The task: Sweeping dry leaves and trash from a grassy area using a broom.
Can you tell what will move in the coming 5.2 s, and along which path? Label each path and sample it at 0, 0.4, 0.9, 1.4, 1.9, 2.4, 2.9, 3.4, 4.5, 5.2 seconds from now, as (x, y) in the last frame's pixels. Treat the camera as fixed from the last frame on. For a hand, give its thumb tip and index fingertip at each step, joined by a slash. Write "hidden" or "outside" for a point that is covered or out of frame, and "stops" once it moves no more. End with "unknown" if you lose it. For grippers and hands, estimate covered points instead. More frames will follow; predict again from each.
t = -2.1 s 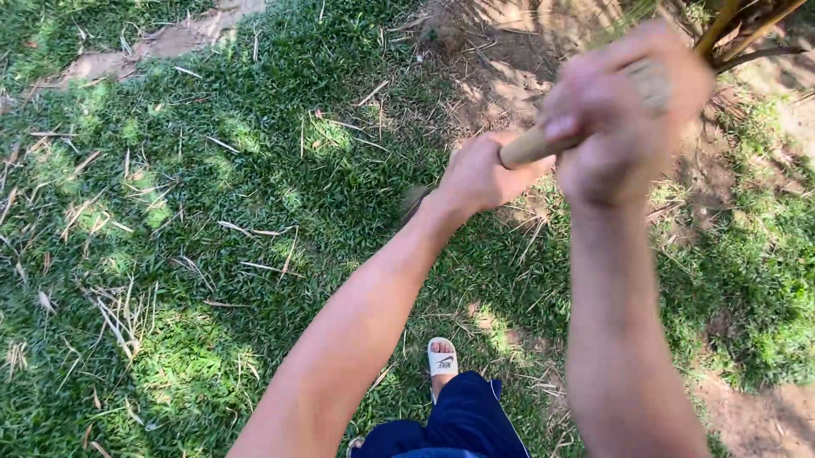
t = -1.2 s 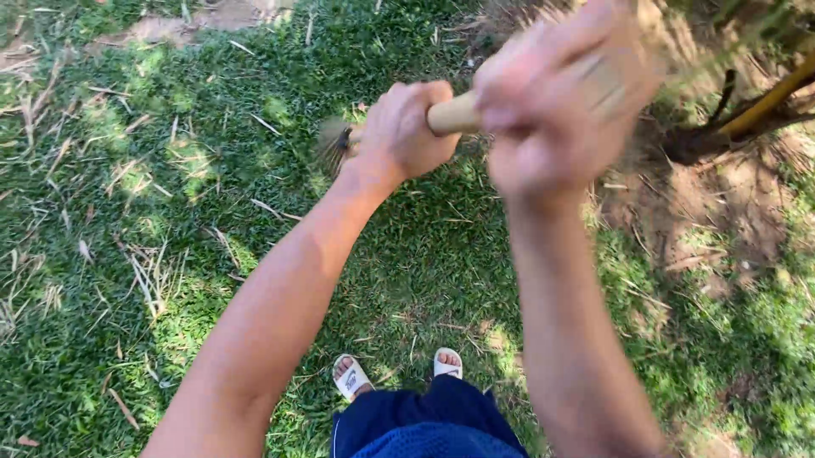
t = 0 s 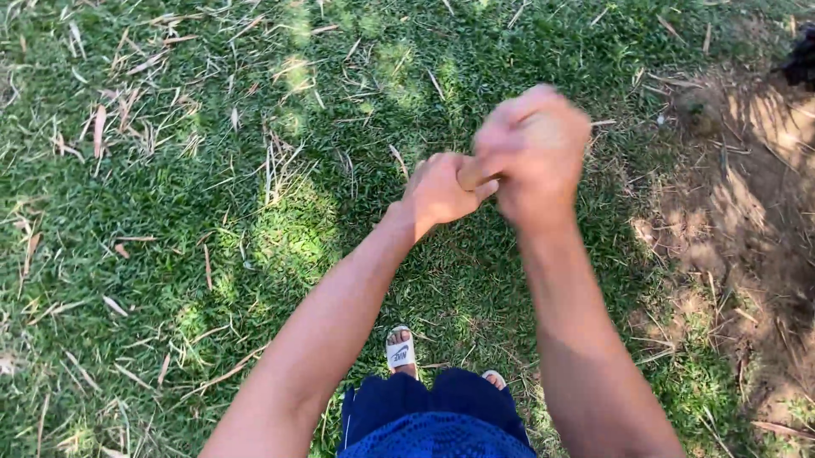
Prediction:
straw broom with wooden handle: (469, 176) (386, 135) (306, 262) (251, 281) (136, 416) outside outside outside outside outside
left hand: (497, 186)/(480, 174) (423, 143)/(402, 143) (343, 237)/(331, 238) (292, 239)/(280, 250) (174, 353)/(158, 339) (85, 413)/(87, 417) outside (122, 428)/(122, 425) (17, 313)/outside outside
right hand: (485, 143)/(492, 144) (540, 16)/(531, 60) (292, 283)/(295, 260) (244, 216)/(264, 211) outside outside outside outside outside outside

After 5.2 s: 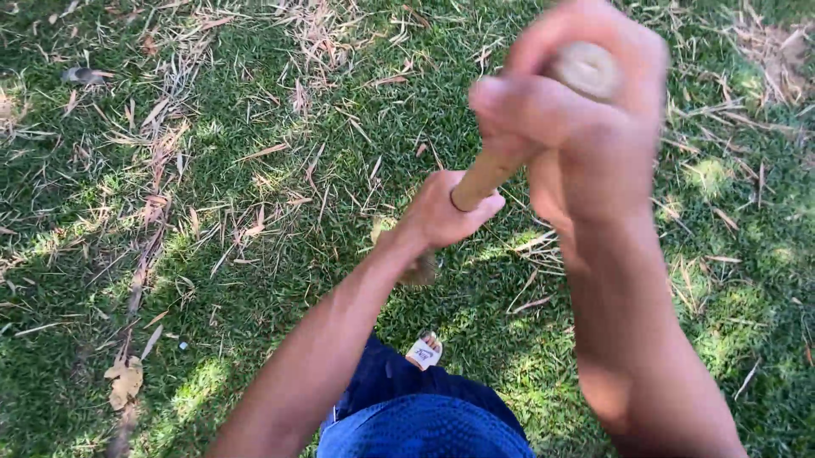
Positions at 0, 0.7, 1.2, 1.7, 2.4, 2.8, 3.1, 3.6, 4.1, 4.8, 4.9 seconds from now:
straw broom with wooden handle: (466, 197) (316, 188) (285, 168) (203, 159) (363, 91) (409, 155) (405, 135) (406, 166) (542, 181) (654, 270) (712, 295)
left hand: (493, 207)/(486, 202) (349, 195)/(349, 193) (316, 180)/(325, 179) (252, 164)/(247, 144) (421, 116)/(422, 101) (429, 180)/(428, 176) (428, 154)/(428, 146) (421, 185)/(423, 178) (545, 208)/(545, 201) (641, 297)/(613, 277) (699, 329)/(669, 303)
right hand: (491, 95)/(512, 99) (287, 169)/(301, 158) (279, 161)/(292, 158) (137, 121)/(145, 110) outside/(354, 8) (436, 103)/(450, 91) (527, 109)/(546, 111) (435, 138)/(450, 134) (667, 197)/(691, 204) outside outside

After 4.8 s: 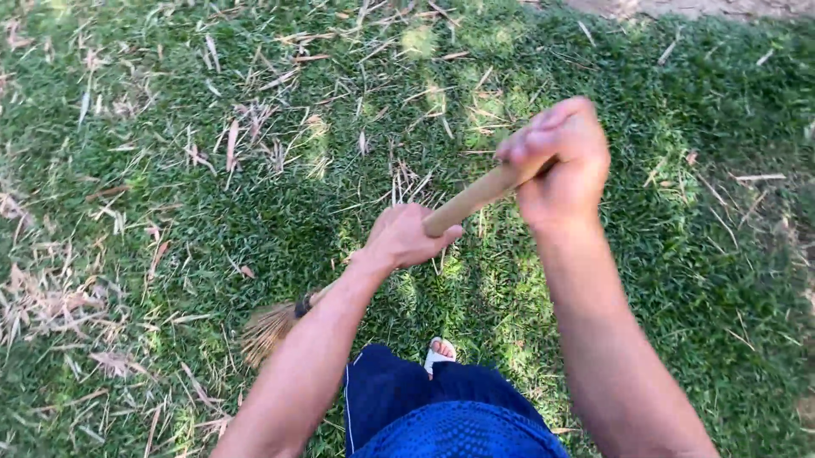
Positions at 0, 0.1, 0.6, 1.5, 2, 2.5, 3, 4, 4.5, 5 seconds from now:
straw broom with wooden handle: (436, 224) (475, 205) (596, 128) (542, 119) (580, 133) (585, 143) (722, 110) (664, 159) (765, 124) (607, 109)
left hand: (458, 234)/(433, 235) (502, 218)/(474, 213) (603, 161)/(590, 146) (548, 145)/(533, 134) (606, 168)/(559, 172) (589, 173)/(580, 165) (732, 141)/(718, 126) (663, 177)/(639, 165) (756, 155)/(726, 148) (603, 135)/(580, 138)
right hand: (542, 133)/(555, 123) (632, 107)/(647, 99) (660, 129)/(698, 133) (627, 62)/(629, 82) outside (651, 66)/(654, 91) outside (802, 73)/(795, 104) outside outside

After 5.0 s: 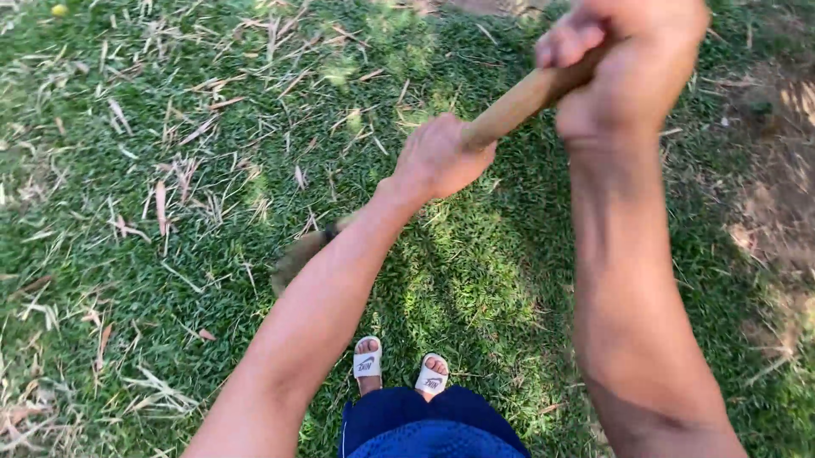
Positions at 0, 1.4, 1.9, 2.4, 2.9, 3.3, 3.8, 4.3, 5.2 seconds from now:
straw broom with wooden handle: (474, 135) (22, 354) outside outside outside outside outside outside outside
left hand: (486, 151)/(469, 156) (153, 275)/(136, 257) outside outside outside outside outside outside outside
right hand: (587, 2)/(602, 26) outside outside outside outside outside outside outside outside

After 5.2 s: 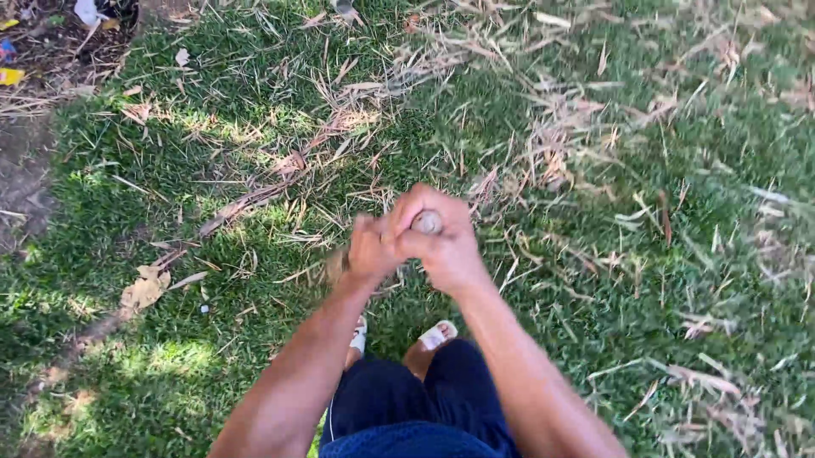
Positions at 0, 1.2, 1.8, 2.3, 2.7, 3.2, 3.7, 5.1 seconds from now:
straw broom with wooden handle: (392, 234) (280, 169) (255, 207) (163, 121) (172, 112) (46, 44) (40, 176) outside
left hand: (413, 226)/(401, 225) (323, 172)/(312, 170) (304, 218)/(297, 203) (229, 130)/(225, 119) (213, 127)/(212, 124) (121, 63)/(118, 56) (103, 183)/(103, 181) outside
right hand: (405, 237)/(416, 223) (293, 158)/(298, 149) (222, 225)/(223, 213) (109, 134)/(115, 109) (127, 43)/(134, 44) outside outside outside

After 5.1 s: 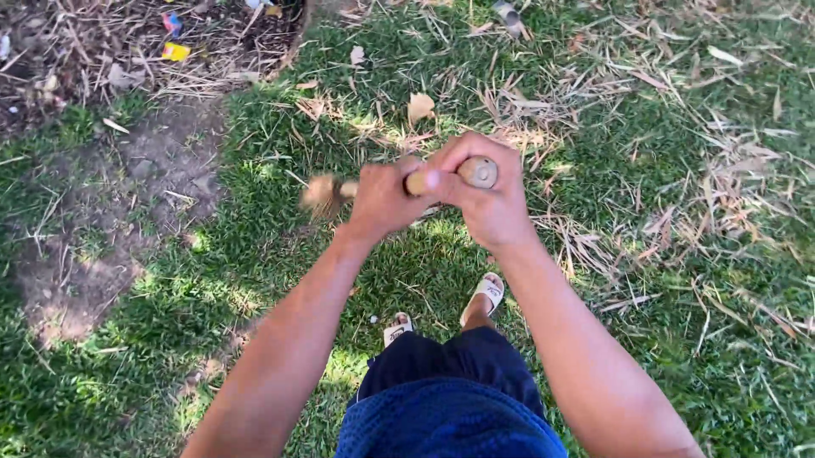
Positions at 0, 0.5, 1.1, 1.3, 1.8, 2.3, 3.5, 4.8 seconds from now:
straw broom with wooden handle: (415, 183) (449, 208) (526, 208) (543, 191) (767, 116) (753, 224) outside outside
left hand: (436, 188)/(423, 177) (470, 216)/(465, 203) (533, 217)/(529, 209) (540, 205)/(526, 203) (727, 147)/(729, 131) (705, 257)/(683, 246) outside (776, 350)/(762, 336)
right hand: (426, 177)/(443, 176) (453, 217)/(467, 213) (575, 154)/(584, 161) (569, 170)/(580, 169) outside outside unknown

